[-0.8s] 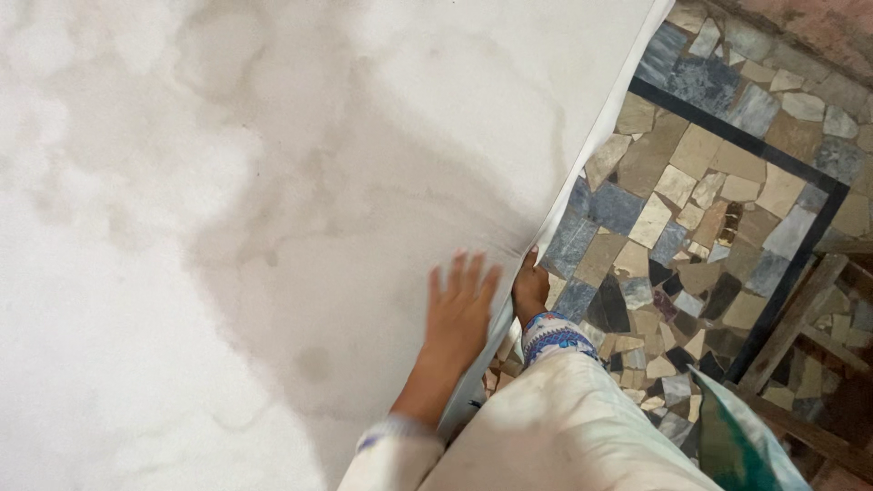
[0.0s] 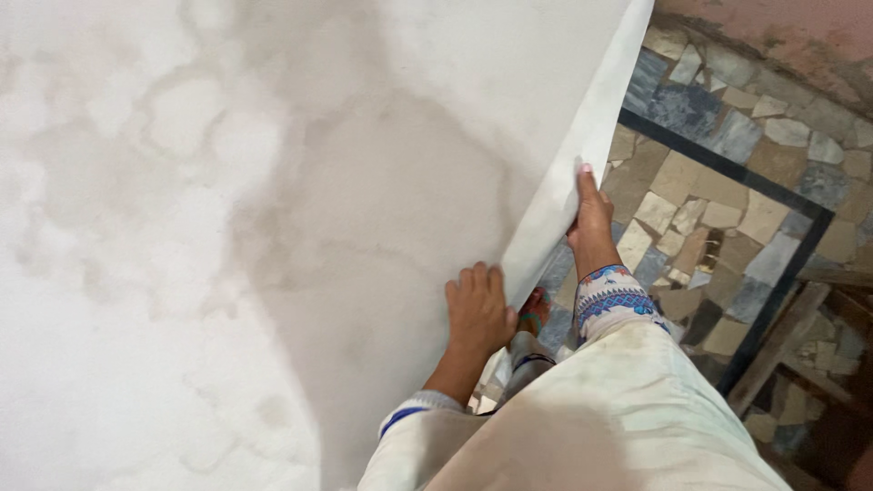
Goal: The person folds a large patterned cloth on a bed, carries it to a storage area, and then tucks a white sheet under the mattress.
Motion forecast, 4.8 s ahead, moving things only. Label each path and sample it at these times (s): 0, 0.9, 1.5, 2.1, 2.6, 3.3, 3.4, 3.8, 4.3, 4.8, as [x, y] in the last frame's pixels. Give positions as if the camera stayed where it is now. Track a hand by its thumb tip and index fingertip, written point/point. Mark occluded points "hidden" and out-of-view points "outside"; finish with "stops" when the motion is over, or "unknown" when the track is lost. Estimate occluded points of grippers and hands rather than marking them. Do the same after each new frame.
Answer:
white stained bed sheet: [273, 225] [342, 146] [365, 26] outside outside outside outside outside outside outside
left hand: [511, 314]/[496, 270] [532, 230]/[519, 200] [553, 208]/[521, 191] [577, 89]/[549, 74] [572, 66]/[550, 57] outside outside outside outside outside
right hand: [583, 168]/[576, 179] [552, 195]/[559, 223] [610, 85]/[598, 95] [626, 9]/[617, 38] outside outside outside outside outside outside

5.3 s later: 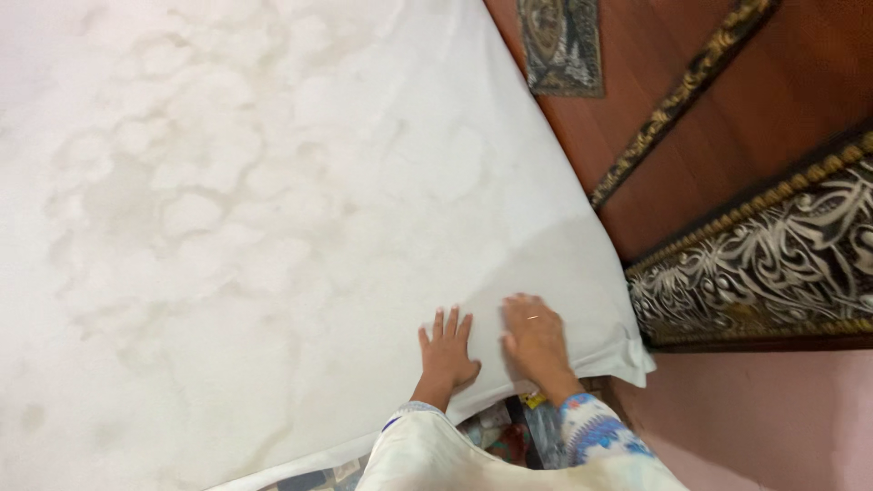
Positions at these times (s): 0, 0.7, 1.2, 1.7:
white stained bed sheet: [286, 225] [155, 231] stops
left hand: [480, 368]/[472, 316] [368, 409]/[372, 358] [262, 473]/[231, 471] outside
right hand: [515, 337]/[517, 301] [443, 370]/[444, 334] [328, 398]/[325, 372] outside

